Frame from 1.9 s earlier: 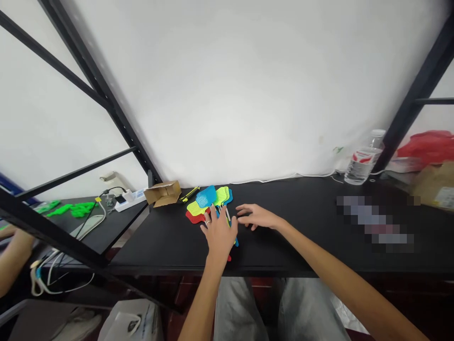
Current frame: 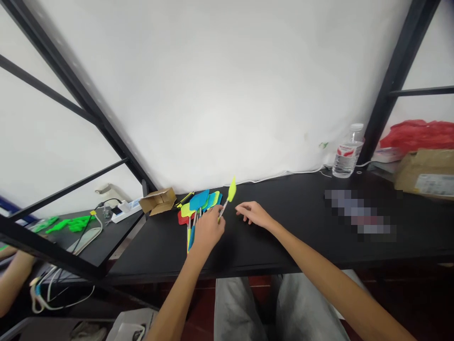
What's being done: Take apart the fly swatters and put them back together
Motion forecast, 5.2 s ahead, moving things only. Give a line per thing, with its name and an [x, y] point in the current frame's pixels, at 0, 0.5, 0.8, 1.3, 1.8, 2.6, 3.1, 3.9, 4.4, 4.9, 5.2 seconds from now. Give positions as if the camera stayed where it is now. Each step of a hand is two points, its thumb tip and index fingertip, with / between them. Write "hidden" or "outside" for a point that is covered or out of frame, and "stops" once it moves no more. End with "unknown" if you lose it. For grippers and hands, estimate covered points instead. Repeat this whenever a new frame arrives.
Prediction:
yellow-green telescopic fly swatter: [223, 208] [251, 198] [252, 199] [255, 200] [254, 200] [258, 199] [262, 197] [265, 194] [266, 190] [270, 192] [270, 190]
left hand: [220, 218]/[223, 209] [251, 206]/[250, 204] [248, 206]/[247, 207] [239, 213]/[240, 215] [241, 215]/[240, 212] [243, 213]/[245, 212] [235, 211]/[238, 210] [244, 213]/[243, 209] [247, 211]/[247, 210] [244, 214]/[243, 212] [241, 214]/[241, 212]
right hand: [237, 209]/[236, 212] [252, 191]/[250, 195] [253, 192]/[252, 196] [267, 183]/[266, 188] [257, 191]/[254, 194] [257, 192]/[256, 198] [275, 183]/[273, 190] [245, 208]/[244, 211] [250, 200]/[249, 206] [267, 188]/[266, 193] [268, 187]/[266, 191]

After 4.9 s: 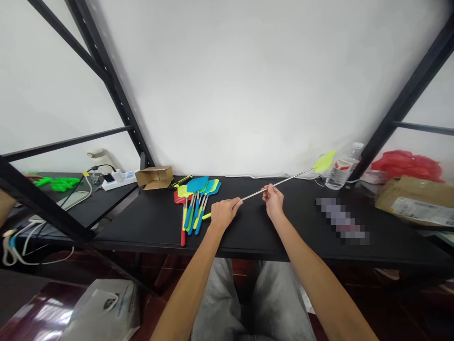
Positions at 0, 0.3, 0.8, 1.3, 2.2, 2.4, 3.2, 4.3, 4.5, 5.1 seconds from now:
yellow-green telescopic fly swatter: [270, 187] [271, 185] [273, 182] [275, 183] [268, 186] [269, 186] [266, 186] [253, 191] stops
left hand: [242, 202]/[240, 202] [240, 202]/[238, 201] [242, 201]/[240, 202] [233, 198]/[232, 197] [229, 198]/[229, 197] [232, 200]/[232, 197] [237, 201]/[234, 195] [238, 201]/[237, 198] stops
right hand: [269, 182]/[265, 188] [270, 182]/[266, 186] [258, 187]/[255, 191] [265, 184]/[260, 186] [271, 181]/[264, 187] [266, 183]/[259, 188] [258, 186]/[252, 188] [251, 190]/[244, 195] [245, 193]/[238, 196] [262, 184]/[255, 184]

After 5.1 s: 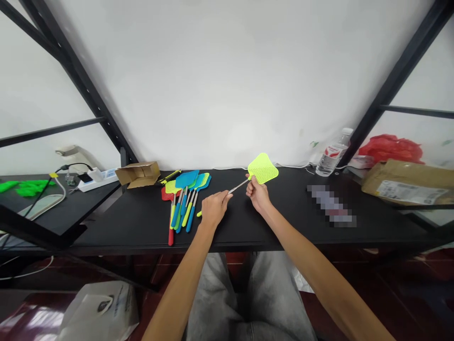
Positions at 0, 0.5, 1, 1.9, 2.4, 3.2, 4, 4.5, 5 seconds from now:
yellow-green telescopic fly swatter: [241, 185] [235, 188] [260, 182] [274, 189] stops
blue telescopic fly swatter: hidden hidden [195, 198] [195, 198] [196, 200] [209, 199] [236, 192] [237, 188] [239, 187]
left hand: [231, 195]/[230, 195] [231, 193]/[230, 193] [232, 199]/[233, 201] [229, 200]/[232, 201] [210, 196]/[211, 193] [210, 197]/[212, 194] [237, 197]/[237, 189] [239, 188]/[238, 185] [239, 189]/[238, 186]
right hand: [253, 175]/[246, 176] [237, 186]/[230, 187] [262, 173]/[258, 181] [272, 189]/[275, 188] [265, 186]/[270, 185] [246, 192]/[245, 195] [242, 189]/[240, 188] [240, 181]/[241, 184] [240, 182]/[242, 183]

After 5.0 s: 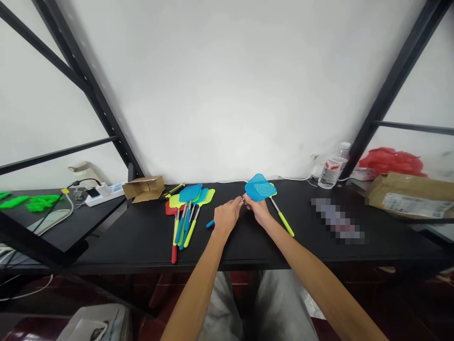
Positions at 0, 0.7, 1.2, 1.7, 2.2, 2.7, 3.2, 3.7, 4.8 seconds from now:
left hand: [242, 203]/[241, 200] [239, 205]/[238, 202] [240, 204]/[239, 201] [241, 205]/[240, 202] [240, 204]/[241, 204] [239, 206]/[236, 204] [233, 210]/[231, 206] stops
right hand: [244, 197]/[245, 197] [249, 192]/[243, 195] [244, 197]/[241, 199] [242, 200]/[243, 201] [244, 197]/[246, 199] [248, 193]/[250, 195] [259, 187]/[259, 190] [255, 188]/[251, 192] [261, 187]/[257, 191]

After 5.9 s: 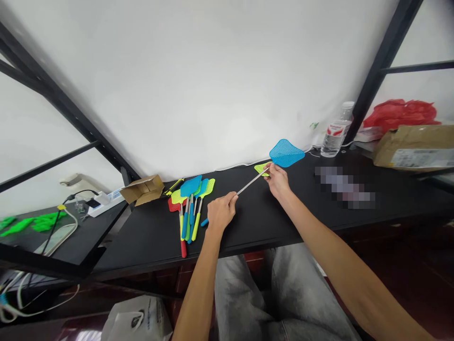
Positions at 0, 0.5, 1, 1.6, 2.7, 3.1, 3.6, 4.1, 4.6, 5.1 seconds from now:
blue telescopic fly swatter: [253, 180] [255, 179] [251, 178] [257, 175] [274, 171] [270, 172] [260, 169] [257, 172] [263, 177] [250, 181]
right hand: [269, 160]/[267, 167] [274, 158]/[272, 165] [253, 171]/[247, 174] [253, 171]/[250, 178] [285, 157]/[278, 167] [284, 158]/[277, 167] [251, 175]/[246, 183] [259, 166]/[249, 171] [281, 156]/[272, 166] [253, 173]/[244, 178]

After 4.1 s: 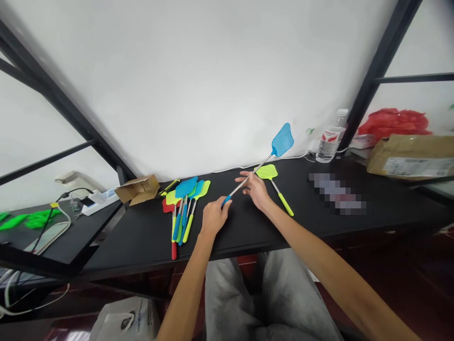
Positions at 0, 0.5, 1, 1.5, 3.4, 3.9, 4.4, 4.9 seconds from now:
blue telescopic fly swatter: [250, 176] [257, 181] [243, 185] [250, 179] [290, 177] [286, 181] [285, 177] [279, 180]
left hand: [230, 201]/[229, 200] [232, 204]/[231, 204] [231, 202]/[231, 203] [230, 201]/[230, 207] [283, 193]/[279, 200] [280, 194]/[277, 201] [278, 193]/[277, 201] [274, 192]/[274, 200]
right hand: [252, 171]/[243, 174] [274, 161]/[266, 170] [246, 177]/[238, 182] [262, 168]/[261, 170] [298, 162]/[298, 164] [295, 162]/[295, 160] [292, 160]/[292, 161] [280, 164]/[281, 165]

